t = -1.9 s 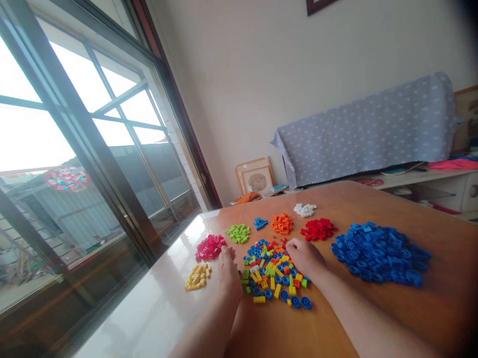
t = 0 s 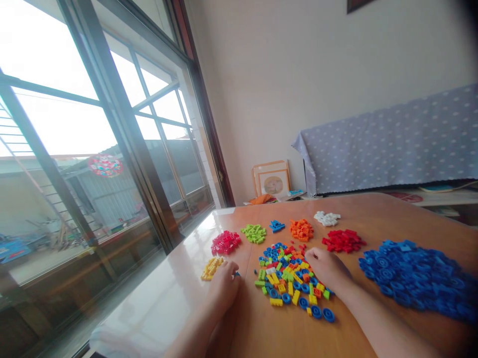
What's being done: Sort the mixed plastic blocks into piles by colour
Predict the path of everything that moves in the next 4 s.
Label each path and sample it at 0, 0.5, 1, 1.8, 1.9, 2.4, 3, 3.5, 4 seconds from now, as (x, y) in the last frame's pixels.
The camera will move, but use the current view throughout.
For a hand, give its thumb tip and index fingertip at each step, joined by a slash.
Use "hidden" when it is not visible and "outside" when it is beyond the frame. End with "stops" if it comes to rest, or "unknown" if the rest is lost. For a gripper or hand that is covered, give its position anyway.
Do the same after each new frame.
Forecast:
left hand: (234, 281)/(239, 272) (205, 265)/(205, 258) (237, 255)/(240, 250) (238, 259)/(243, 249) (239, 258)/(244, 249) (240, 257)/(245, 251) (243, 257)/(247, 248) (253, 257)/(258, 254) (261, 264)/(263, 263)

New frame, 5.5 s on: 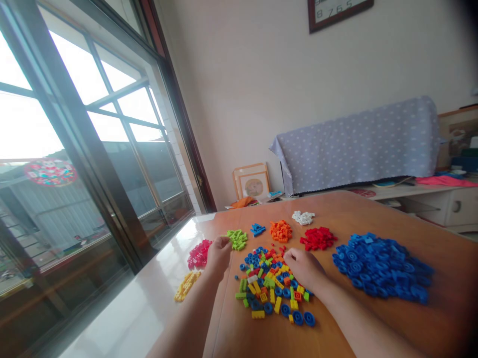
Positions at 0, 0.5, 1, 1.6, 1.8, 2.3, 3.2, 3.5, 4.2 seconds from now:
left hand: (233, 243)/(231, 241) (235, 241)/(234, 240) (234, 240)/(233, 237) (239, 263)/(241, 260) (235, 266)/(237, 262) (242, 269)/(243, 268) (271, 274)/(267, 264) (273, 274)/(269, 260) (264, 270)/(266, 267)
right hand: (287, 256)/(290, 267) (288, 255)/(287, 265) (287, 255)/(287, 264) (286, 259)/(288, 269) (285, 259)/(289, 269) (285, 259)/(287, 269) (275, 279)/(263, 268) (280, 272)/(276, 275) (283, 297)/(289, 295)

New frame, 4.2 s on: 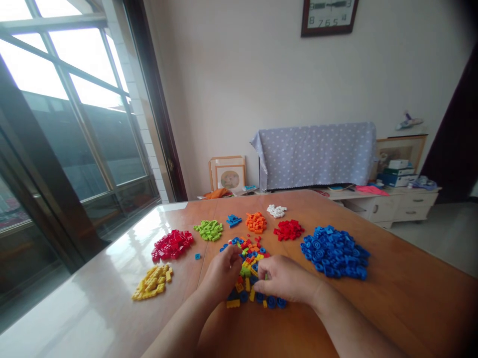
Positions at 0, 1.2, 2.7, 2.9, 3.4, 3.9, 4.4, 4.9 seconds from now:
small red block: hidden hidden hidden hidden (277, 272) (275, 271) (274, 272) (277, 261)
left hand: (242, 261)/(244, 258) (238, 258)/(240, 259) (225, 260)/(231, 255) (225, 261)/(231, 256) (229, 263)/(234, 259) stops
right hand: (260, 286)/(265, 283) (318, 232)/(322, 238) (287, 271)/(283, 269) (286, 276)/(283, 273) (287, 271)/(284, 270) (283, 276)/(277, 272) (282, 275)/(281, 273) (286, 251)/(281, 245)

